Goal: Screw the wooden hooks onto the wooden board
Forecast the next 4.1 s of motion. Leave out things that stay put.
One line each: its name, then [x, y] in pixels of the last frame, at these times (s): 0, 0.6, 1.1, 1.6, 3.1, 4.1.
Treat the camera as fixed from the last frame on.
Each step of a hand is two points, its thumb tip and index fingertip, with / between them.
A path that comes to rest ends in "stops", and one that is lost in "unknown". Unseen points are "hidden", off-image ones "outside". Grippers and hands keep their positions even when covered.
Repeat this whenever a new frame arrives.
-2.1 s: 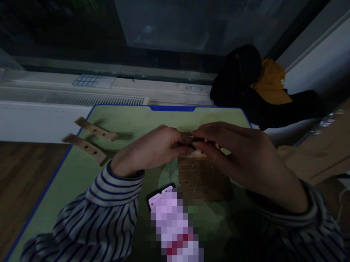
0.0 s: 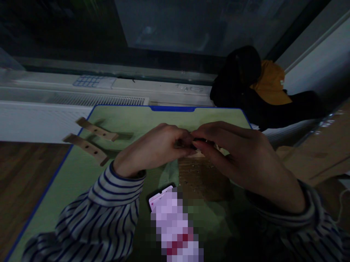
left hand: [192, 149]/[191, 149] [191, 150]/[192, 152] [192, 149]/[190, 150] [191, 149]/[191, 149] [192, 150]/[194, 151] [168, 142]/[173, 137]

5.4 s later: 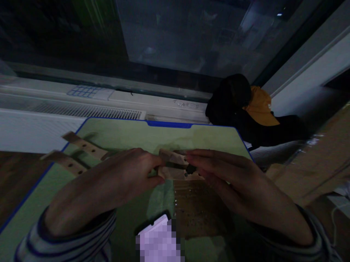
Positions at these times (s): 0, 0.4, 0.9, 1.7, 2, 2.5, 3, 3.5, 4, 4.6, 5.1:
small black screwdriver key: [191, 169] [193, 168] [191, 170] [192, 172] [199, 169] [194, 170] [193, 173] [192, 177] [196, 176] [190, 178] [195, 175]
left hand: [164, 175]/[173, 172] [164, 175]/[166, 172] [165, 175]/[165, 173] [170, 177]/[169, 174] [167, 177]/[171, 172] [170, 178]/[170, 176] [167, 176]/[162, 173] [165, 178]/[163, 173] [166, 174]/[168, 171] [165, 176]/[167, 172] [166, 176]/[163, 173]
right hand: [205, 177]/[186, 158] [201, 176]/[186, 160] [207, 177]/[189, 163] [205, 181]/[188, 167] [204, 178]/[189, 158] [203, 177]/[189, 160] [205, 182]/[187, 166] [201, 186]/[186, 175] [198, 186]/[188, 172] [202, 187]/[186, 174] [203, 183]/[188, 167]

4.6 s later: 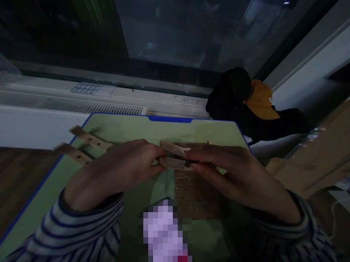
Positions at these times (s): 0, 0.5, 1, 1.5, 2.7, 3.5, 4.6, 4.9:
left hand: [166, 165]/[168, 162] [167, 165]/[164, 163] [166, 166]/[162, 165] [167, 165]/[166, 162] [165, 166]/[166, 164] [186, 165]/[186, 158] [191, 164]/[190, 166] [191, 163]/[188, 163]
right hand: [200, 171]/[184, 159] [200, 168]/[187, 154] [198, 169]/[188, 156] [196, 169]/[189, 158] [197, 168]/[183, 155] [203, 165]/[190, 155] stops

